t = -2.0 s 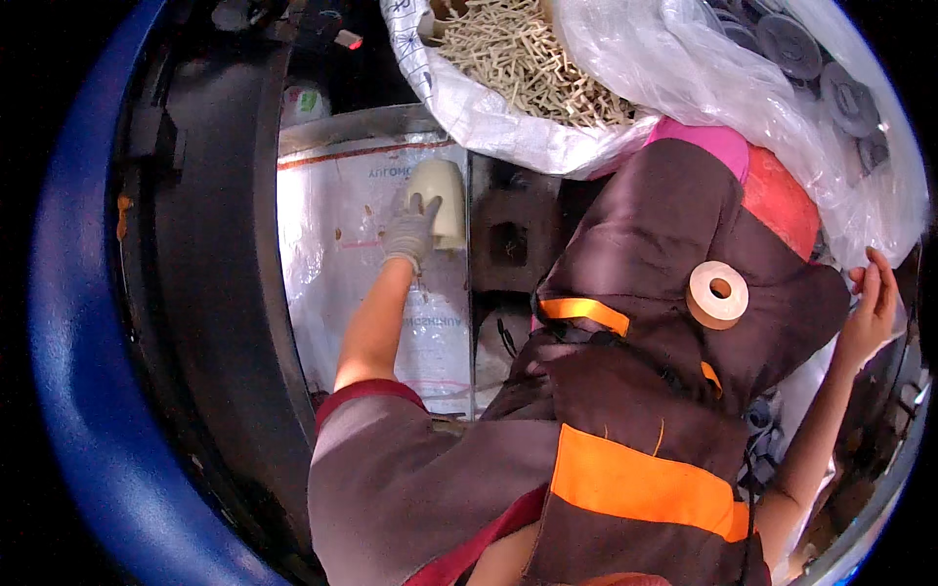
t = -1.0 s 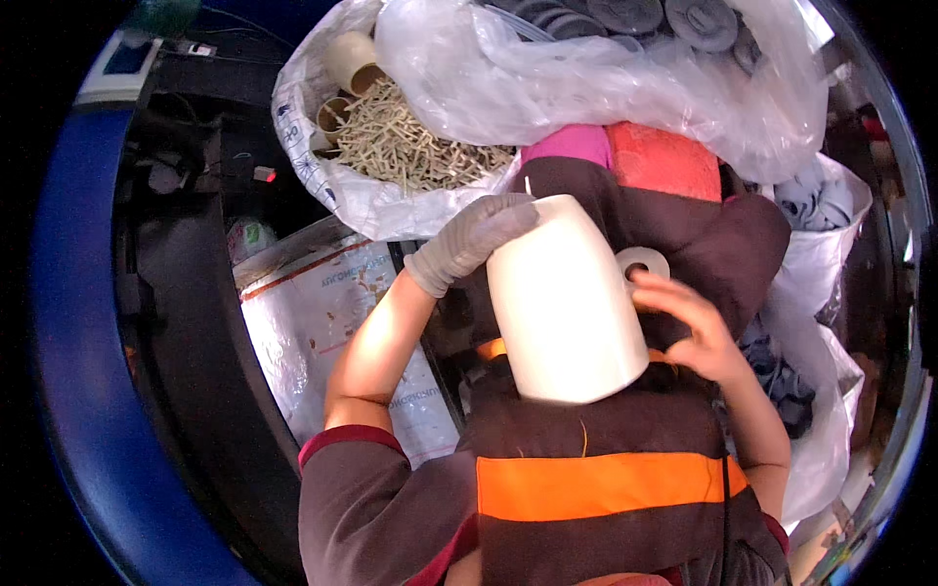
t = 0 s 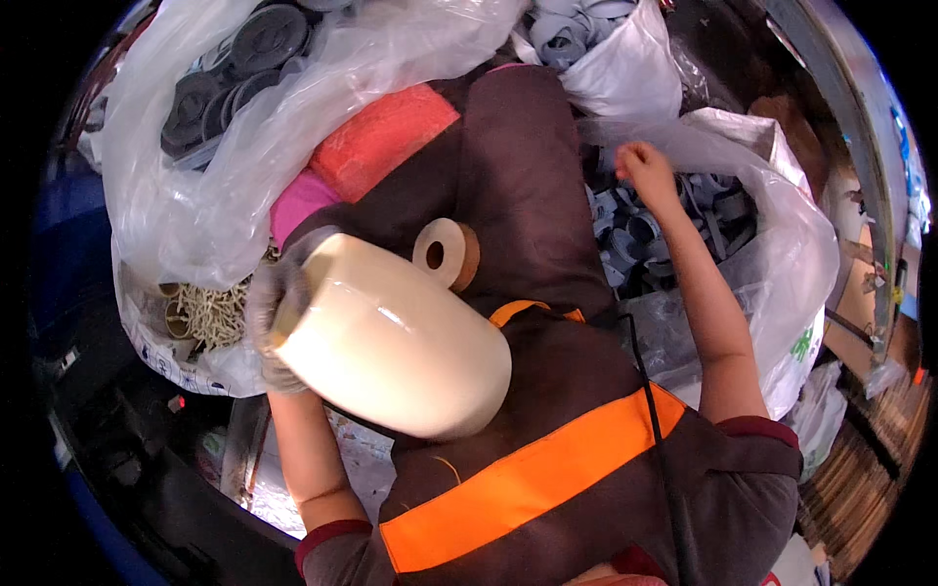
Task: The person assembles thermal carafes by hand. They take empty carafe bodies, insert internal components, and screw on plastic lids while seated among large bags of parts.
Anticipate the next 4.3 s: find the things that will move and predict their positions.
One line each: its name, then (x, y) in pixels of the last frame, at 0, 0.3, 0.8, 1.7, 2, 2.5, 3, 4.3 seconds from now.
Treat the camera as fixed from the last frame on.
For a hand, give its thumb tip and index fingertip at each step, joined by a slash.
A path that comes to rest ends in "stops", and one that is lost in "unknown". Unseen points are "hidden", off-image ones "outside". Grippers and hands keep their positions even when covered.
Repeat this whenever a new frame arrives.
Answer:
cream carafe body: (393, 340) (425, 322) (430, 317) (430, 333) (439, 334) (435, 351) (435, 377) (386, 188)
blue-grey spout top with handle: hidden hidden (634, 157) (377, 208) (391, 207) (384, 239) (395, 263) (339, 123)
tan ring-shaped block: (446, 253) (446, 253) hidden hidden hidden hidden hidden (456, 280)
left hand: (283, 271)/(322, 269) (324, 244)/(363, 249) (336, 240)/(392, 220) (276, 231)/(354, 188) (284, 234)/(364, 191) (363, 291)/(379, 215) (399, 331)/(400, 240) (473, 326)/(429, 231)
right hand: (611, 154)/(611, 158) (581, 205)/(599, 193) (666, 165)/(667, 146) (424, 174)/(421, 159) (429, 171)/(420, 159) (443, 191)/(428, 172) (447, 201)/(488, 224) (404, 124)/(414, 108)

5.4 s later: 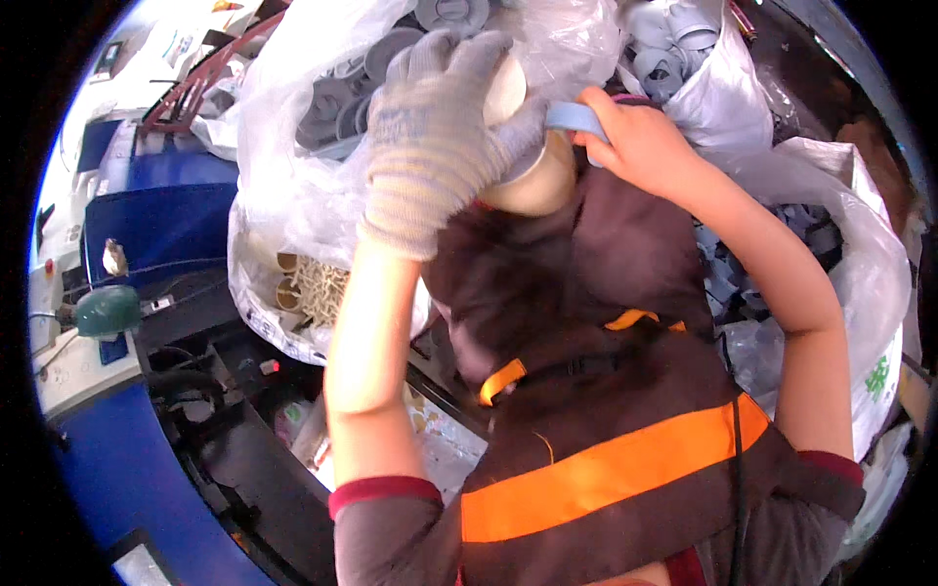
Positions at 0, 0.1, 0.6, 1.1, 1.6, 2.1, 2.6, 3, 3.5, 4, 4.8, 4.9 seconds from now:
cream carafe body: (536, 183) (546, 177) (566, 174) (604, 166) (530, 264) (442, 211) (437, 220) (464, 222) (478, 235) (487, 233) hidden hidden
blue-grey spout top with handle: (557, 120) (569, 113) (609, 111) (534, 77) (435, 278) (373, 283) (362, 272) (375, 269) (383, 273) (362, 256) hidden hidden
grey round screw base: hidden hidden hidden hidden (343, 127) (367, 130) (449, 156) (511, 163) (526, 189) (583, 201) hidden hidden
tan ring-shaped block: (503, 88) (514, 80) (548, 76) (579, 279) stops
left hand: (529, 90)/(501, 27) (533, 90)/(505, 27) (519, 93)/(501, 36) (441, 210)/(376, 151) (353, 286)/(378, 265) (344, 294)/(363, 267) (340, 281)/(368, 249) (345, 275)/(373, 244) (348, 283)/(375, 253) (320, 281)/(338, 242) (308, 308)/(302, 300) (305, 336)/(298, 332)
right hand: (590, 135)/(590, 104) (592, 130)/(595, 100) (594, 126)/(597, 94) (550, 62)/(544, 42) (347, 135)/(350, 124) (419, 165)/(407, 138) (499, 190)/(472, 139) (537, 195)/(501, 116) (542, 210)/(509, 149) (571, 127)/(560, 124) unknown

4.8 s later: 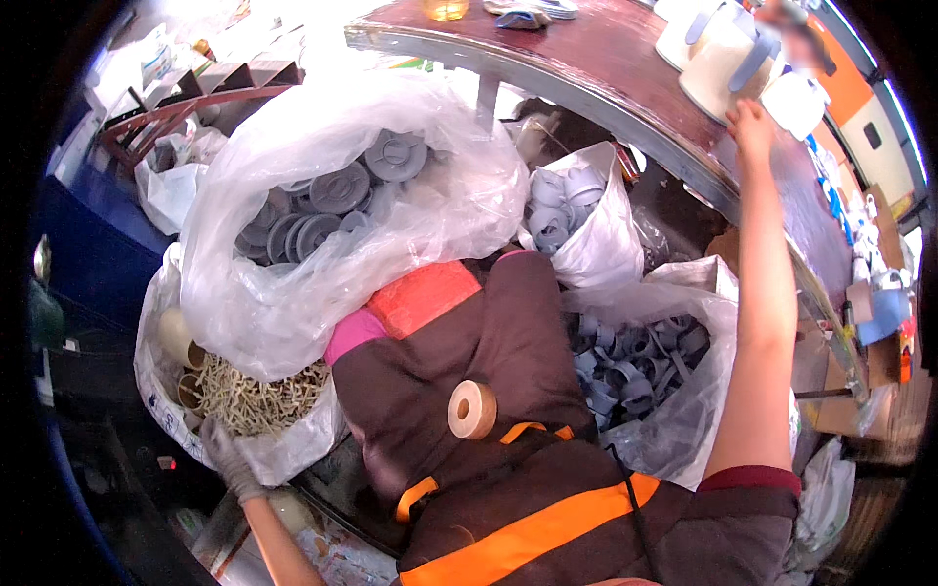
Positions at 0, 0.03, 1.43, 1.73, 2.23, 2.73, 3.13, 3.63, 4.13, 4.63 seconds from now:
cream carafe body: (290, 513) (290, 513) (350, 390) (411, 458) (424, 467) (420, 446) (444, 428) (449, 426) (464, 459) (469, 436)
blue-grey spout top with handle: hidden hidden hidden hidden hidden hidden hidden (587, 307) (409, 380) (420, 343)
left hand: (216, 424)/(210, 416) (210, 453)/(202, 447) (254, 426)/(257, 397) (347, 428)/(335, 428) (345, 434)/(333, 427) (345, 388)/(367, 392) (400, 363)/(419, 354) (416, 356)/(434, 340) (396, 386)/(415, 344) (361, 364)/(402, 343)
right hand: (737, 95)/(734, 96) (723, 97)/(722, 96) (407, 401)/(392, 414) (432, 373)/(410, 339) (413, 439)/(407, 418) (480, 338)/(476, 322) (568, 372)/(573, 367) (597, 319)/(601, 311) (464, 371)/(442, 331) (459, 319)/(449, 314)

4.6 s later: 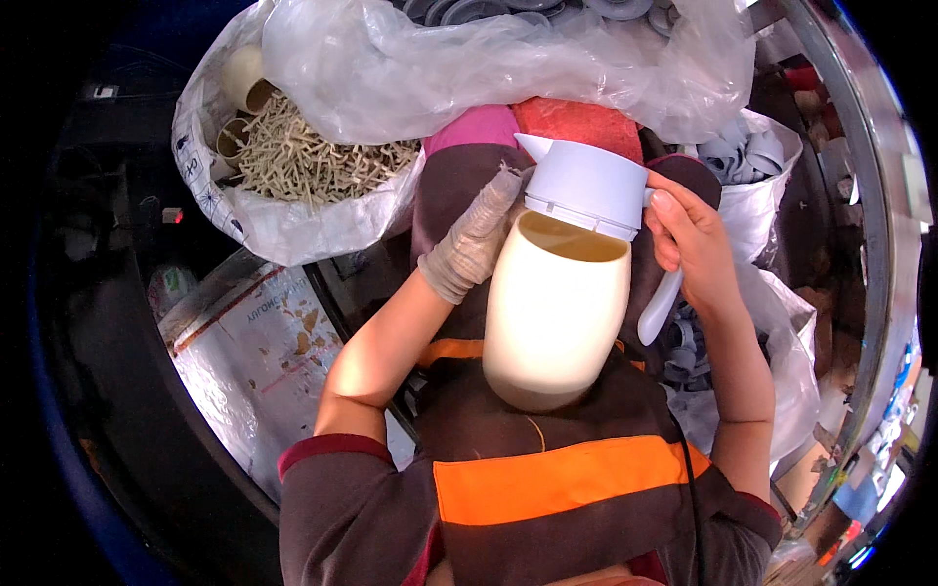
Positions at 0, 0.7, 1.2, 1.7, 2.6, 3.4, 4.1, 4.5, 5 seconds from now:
cream carafe body: (555, 314) (559, 333) (560, 338) (565, 357) (613, 182) (594, 176) (652, 174) (547, 210) (462, 177)
blue-grey spout top with handle: (588, 186) (584, 221) (586, 225) (600, 251) (639, 118) (616, 110) (695, 66) (439, 131) (337, 150)
tan ring-shaped block: hidden hidden hidden hidden (572, 252) (539, 229) (505, 206) (540, 239) (568, 268)
left hand: (510, 168)/(567, 173) (571, 243)/(587, 201) (582, 262)/(597, 207) (573, 280)/(590, 206) (624, 303)/(630, 187) (785, 157)/(811, 62) (608, 197)/(599, 58) (459, 136)/(470, 148) (325, 160)/(363, 156)
right hand: (658, 193)/(636, 177) (641, 220)/(626, 189) (638, 224)/(624, 191) (676, 241)/(672, 275) (679, 163)/(669, 130) (673, 174)/(690, 151) (745, 131)/(735, 116) (548, 41)/(542, 48) (512, 51)/(512, 46)

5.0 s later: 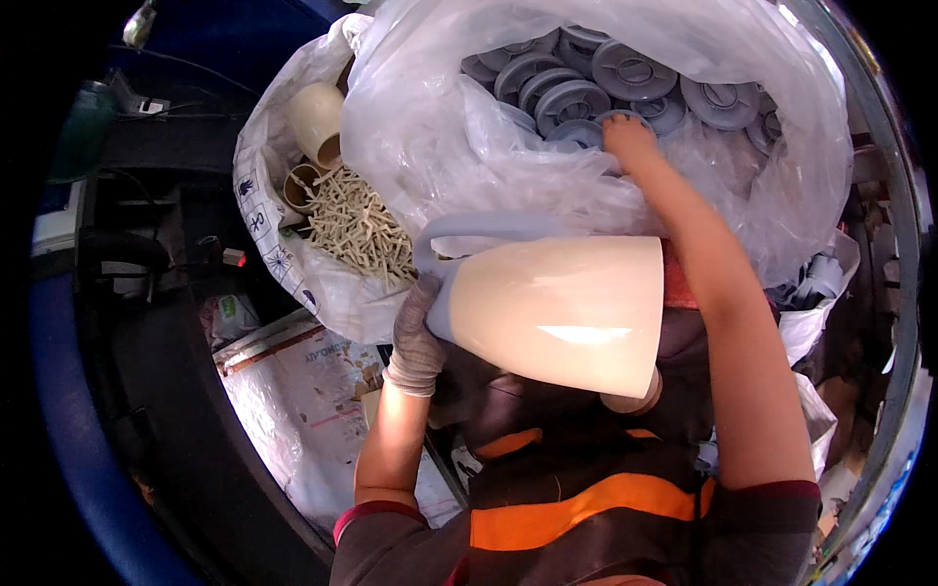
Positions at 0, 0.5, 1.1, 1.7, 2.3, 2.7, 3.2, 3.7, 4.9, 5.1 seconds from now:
cream carafe body: (557, 314) (542, 301) (564, 280) (579, 311) (636, 344) (624, 321) hidden hidden hidden hidden
cream carafe body: (371, 410) (371, 410) (371, 410) (371, 410) (371, 410) (371, 410) hidden hidden (372, 387) (509, 286)
blue-grey spout top with handle: (441, 286) (424, 292) (448, 296) (458, 329) (535, 360) (528, 336) hidden hidden hidden hidden
grey round screw base: (621, 123) (623, 124) (683, 236) (703, 357) (735, 391) (712, 355) hidden hidden hidden hidden
left hand: (423, 278)/(458, 266) (409, 286)/(447, 273) (432, 279)/(468, 264) (429, 303)/(458, 271) (499, 318)/(540, 290) (507, 316)/(527, 282) (630, 338)/(634, 317) (307, 298)/(305, 294) (387, 392)/(369, 381) (579, 469)/(533, 463)
right hand: (610, 141)/(609, 132) (622, 146)/(619, 130) (707, 253)/(708, 179) (690, 400)/(715, 317) (807, 301)/(762, 239) (786, 336)/(775, 286) unknown

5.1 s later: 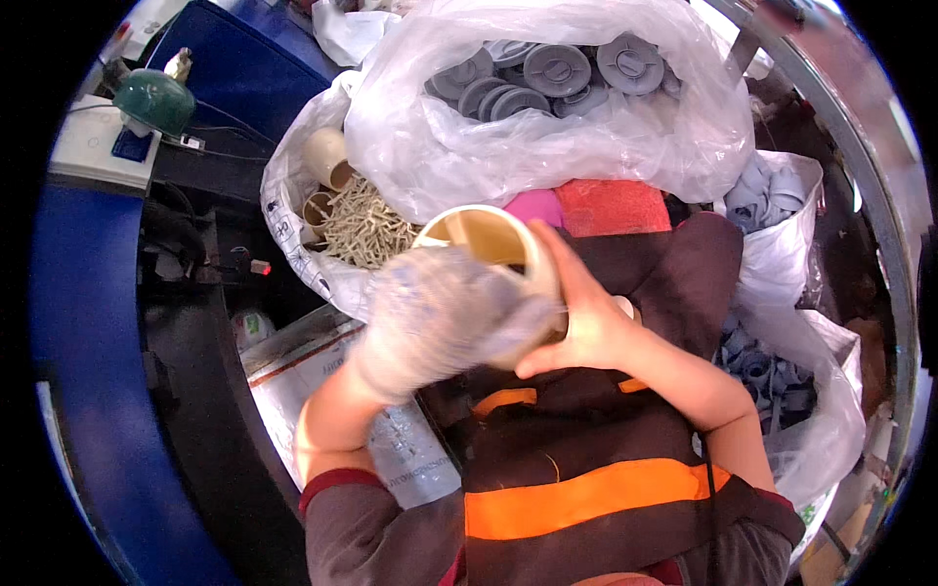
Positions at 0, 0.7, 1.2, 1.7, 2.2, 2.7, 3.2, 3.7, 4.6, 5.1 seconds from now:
cream carafe body: (491, 271) (562, 346) (542, 360) (581, 349) (613, 337) (654, 336) (654, 349) (616, 342) (609, 354) (612, 362)
blue-grey spout top with handle: hidden hidden hidden hidden hidden (729, 371) (676, 260) (651, 247) (622, 270) (625, 284)
cream plastic sprue: (457, 231) (561, 281) (488, 283) hidden hidden hidden hidden hidden hidden hidden
left hand: (517, 301)/(473, 297) (582, 338)/(570, 298) (523, 308)/(505, 336) (323, 243)/(332, 245) (548, 268)/(555, 282) (594, 268)/(609, 269) (641, 299)/(660, 279) (585, 223)/(628, 240) (612, 269)/(632, 260) (618, 302)/(630, 266)
right hand: (530, 359)/(544, 224) (599, 351)/(614, 260) (562, 364)/(569, 334) (618, 392)/(636, 371) (752, 254)/(744, 253) (750, 356)/(745, 362) (710, 200)/(690, 212) (707, 245)/(690, 242) (668, 263)/(667, 263) (674, 270)/(670, 301)

